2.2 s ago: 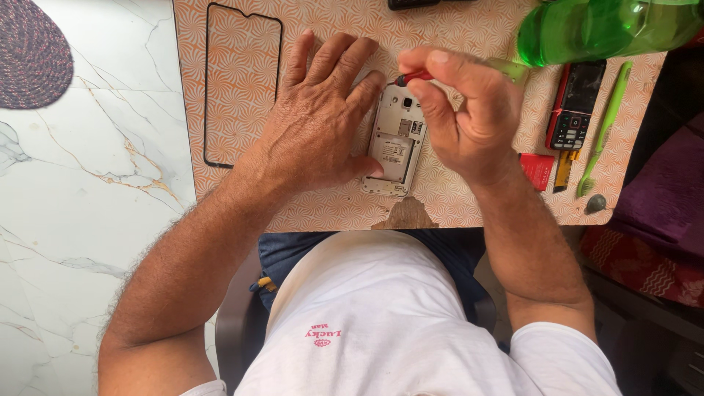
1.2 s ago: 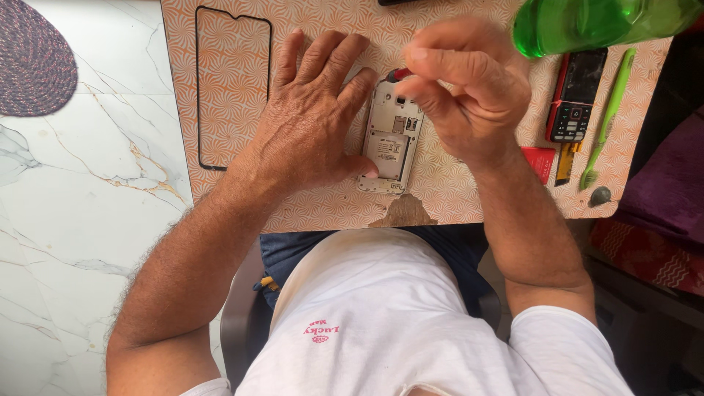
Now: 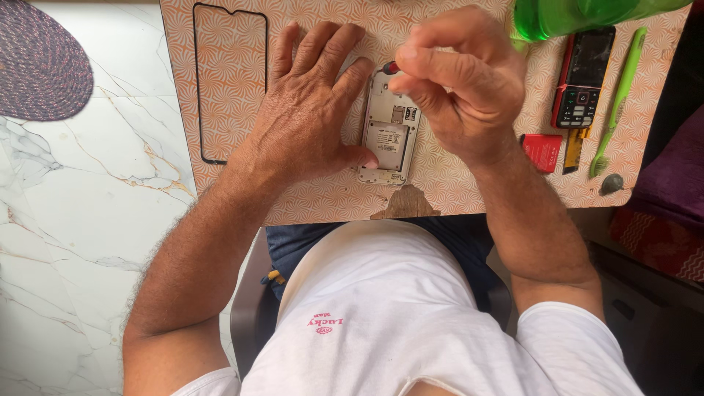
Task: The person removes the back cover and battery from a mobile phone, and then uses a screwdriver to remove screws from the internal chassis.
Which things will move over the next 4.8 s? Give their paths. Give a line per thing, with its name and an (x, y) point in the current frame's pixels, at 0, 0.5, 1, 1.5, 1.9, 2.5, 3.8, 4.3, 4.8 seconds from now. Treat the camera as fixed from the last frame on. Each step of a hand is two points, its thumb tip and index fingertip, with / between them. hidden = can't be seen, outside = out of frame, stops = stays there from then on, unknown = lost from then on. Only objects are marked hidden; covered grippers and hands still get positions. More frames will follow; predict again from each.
red precision screwdriver: (394, 67) (398, 66) (395, 67) (395, 67) (396, 69) (402, 64) (431, 42) (410, 106) (392, 108)
left hand: (368, 171)/(371, 62) (365, 172)/(370, 62) (367, 172)/(371, 60) (369, 173)/(373, 62) (369, 172)/(373, 60) (368, 172)/(372, 61) (373, 152)/(364, 61) (371, 64)/(379, 32) (376, 55)/(392, 26)
right hand: (393, 77)/(403, 61) (395, 81)/(408, 55) (393, 75)/(405, 57) (393, 74)/(401, 55) (394, 85)/(407, 63) (403, 65)/(409, 55) (438, 44)/(458, 9) (406, 119)/(409, 89) (390, 113)/(393, 95)

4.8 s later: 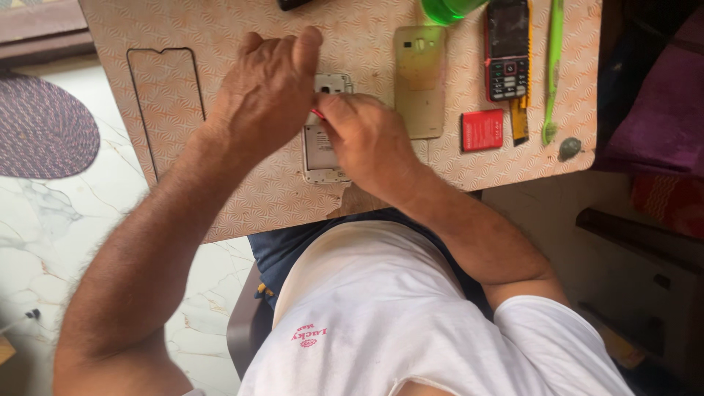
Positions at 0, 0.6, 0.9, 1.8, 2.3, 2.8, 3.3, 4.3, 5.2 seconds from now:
red precision screwdriver: (318, 112) (376, 133) (351, 146) (346, 137) (381, 113) (427, 82) (356, 64) (331, 68) (303, 92)
white smartphone with exposed chassis: (328, 129) (342, 135) (342, 135) (342, 135) (342, 135) (351, 120) (342, 111) stops
left hand: (301, 66)/(304, 37) (314, 58)/(324, 10) (313, 59)/(313, 12) (340, 51)/(354, 45) (398, 80)/(411, 57) (334, 161)/(346, 96) (330, 170)/(300, 117) (342, 180)/(311, 140) (341, 179)/(310, 137)
right hand: (320, 117)/(312, 100) (374, 145)/(375, 112) (350, 158)/(349, 132) (353, 145)/(351, 133) (378, 160)/(372, 140) (436, 56)/(466, 34) (357, 54)/(390, 25) (333, 66)/(365, 47) (312, 92)/(320, 75)

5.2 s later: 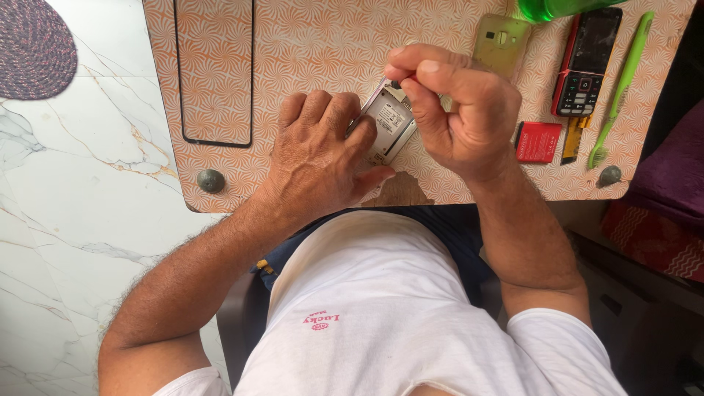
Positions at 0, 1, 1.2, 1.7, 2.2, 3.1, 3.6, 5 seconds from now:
red precision screwdriver: (398, 82) (404, 83) (415, 83) (404, 83) (395, 83) (380, 81) (379, 83) (383, 86)
white smartphone with exposed chassis: (398, 105) (397, 103) (399, 106) (409, 113) (387, 98) (381, 100) (381, 99) (387, 100)
left hand: (386, 177)/(366, 125) (388, 175)/(369, 127) (389, 176)/(372, 127) (396, 170)/(379, 126) (400, 170)/(357, 141) (366, 128)/(345, 121) (367, 129)/(346, 119) (361, 111)/(351, 106)
right hand: (405, 84)/(429, 70) (402, 94)/(422, 88) (403, 108)/(428, 86) (403, 113)/(425, 87) (386, 99)/(411, 83) (379, 87)/(388, 64) (371, 92)/(381, 77) (382, 89)/(388, 78)

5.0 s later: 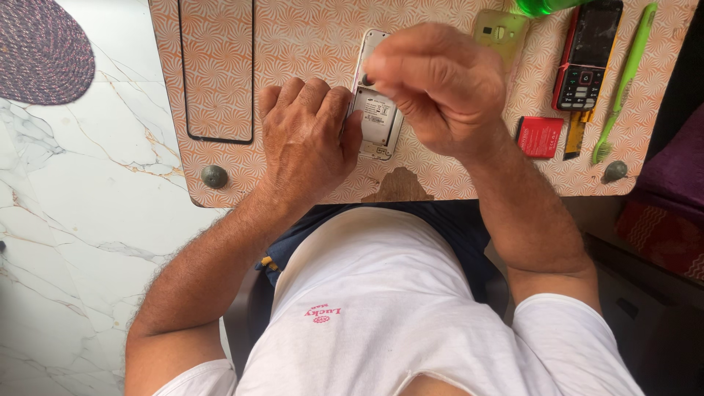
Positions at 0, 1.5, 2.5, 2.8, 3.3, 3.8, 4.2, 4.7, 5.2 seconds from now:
red precision screwdriver: (368, 78) hidden (363, 81) (363, 84) (391, 60) (409, 73) (388, 80) (383, 83) (381, 82)
left hand: (356, 107)/(346, 102) (352, 109)/(343, 99) (353, 108)/(344, 98) (351, 108)/(343, 100) (352, 109)/(340, 90) (354, 92)/(344, 73) (342, 79)/(344, 49) (365, 72)/(355, 54) (372, 63)/(357, 47)
right hand: (368, 81)/(372, 69) (358, 97)/(360, 80) (361, 90)/(356, 73) (358, 104)/(361, 71) (399, 58)/(408, 24) (415, 73)/(431, 35) (391, 61)/(393, 18) (375, 65)/(375, 22) (379, 63)/(376, 23)

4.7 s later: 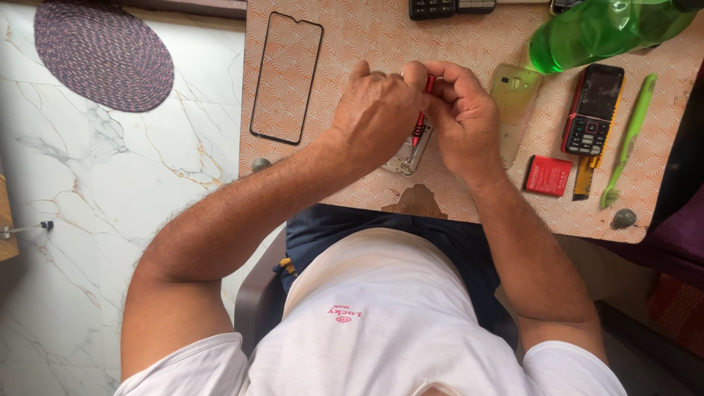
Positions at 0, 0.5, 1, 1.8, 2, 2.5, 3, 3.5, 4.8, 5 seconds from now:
red precision screwdriver: (424, 110) (422, 111) (421, 109) (421, 108) (424, 110) (468, 107) (647, 150) (572, 143) (453, 158) (447, 157)
left hand: (409, 103)/(405, 88) (416, 97)/(407, 83) (410, 96)/(403, 82) (413, 95)/(401, 81) (409, 97)/(403, 87) (425, 84)/(432, 43) (510, 131)/(525, 124) (463, 111)/(465, 99) (386, 177)/(385, 149) (384, 174)/(385, 145)
right hand: (420, 96)/(424, 66) (422, 96)/(424, 67) (420, 94)/(424, 65) (423, 91)/(425, 62) (426, 93)/(429, 65) (472, 85)/(479, 75) (672, 136)/outside (580, 135)/(615, 123) (458, 159)/(494, 148) (453, 160)/(486, 146)

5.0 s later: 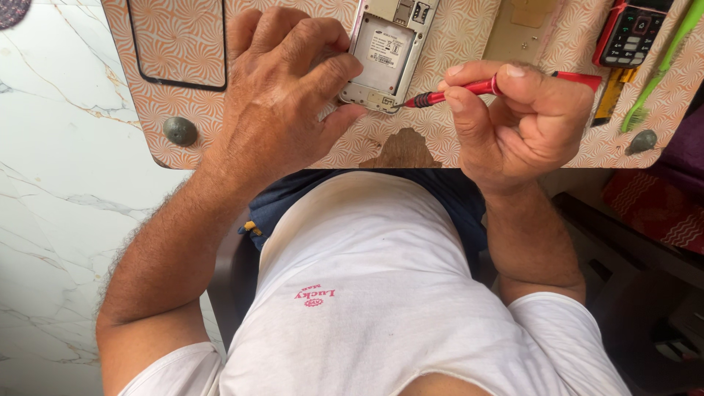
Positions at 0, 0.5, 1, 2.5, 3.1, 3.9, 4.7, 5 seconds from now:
red precision screwdriver: (451, 93) (433, 93) (428, 93) (413, 101) (409, 100) (411, 101) (401, 102) (404, 100)
white smartphone with exposed chassis: (391, 38) (389, 37) (390, 36) (396, 22) stops
left hand: (356, 118)/(353, 76) (353, 116)/(352, 75) (350, 116)/(351, 78) (353, 109)/(355, 62) (354, 106)/(356, 60) stops
right hand: (459, 97)/(515, 75) (441, 93)/(498, 78) (437, 96)/(490, 83) (416, 124)/(428, 101) (413, 117)/(422, 100) (408, 128)/(424, 108) (401, 117)/(410, 103) (409, 113)/(419, 101)

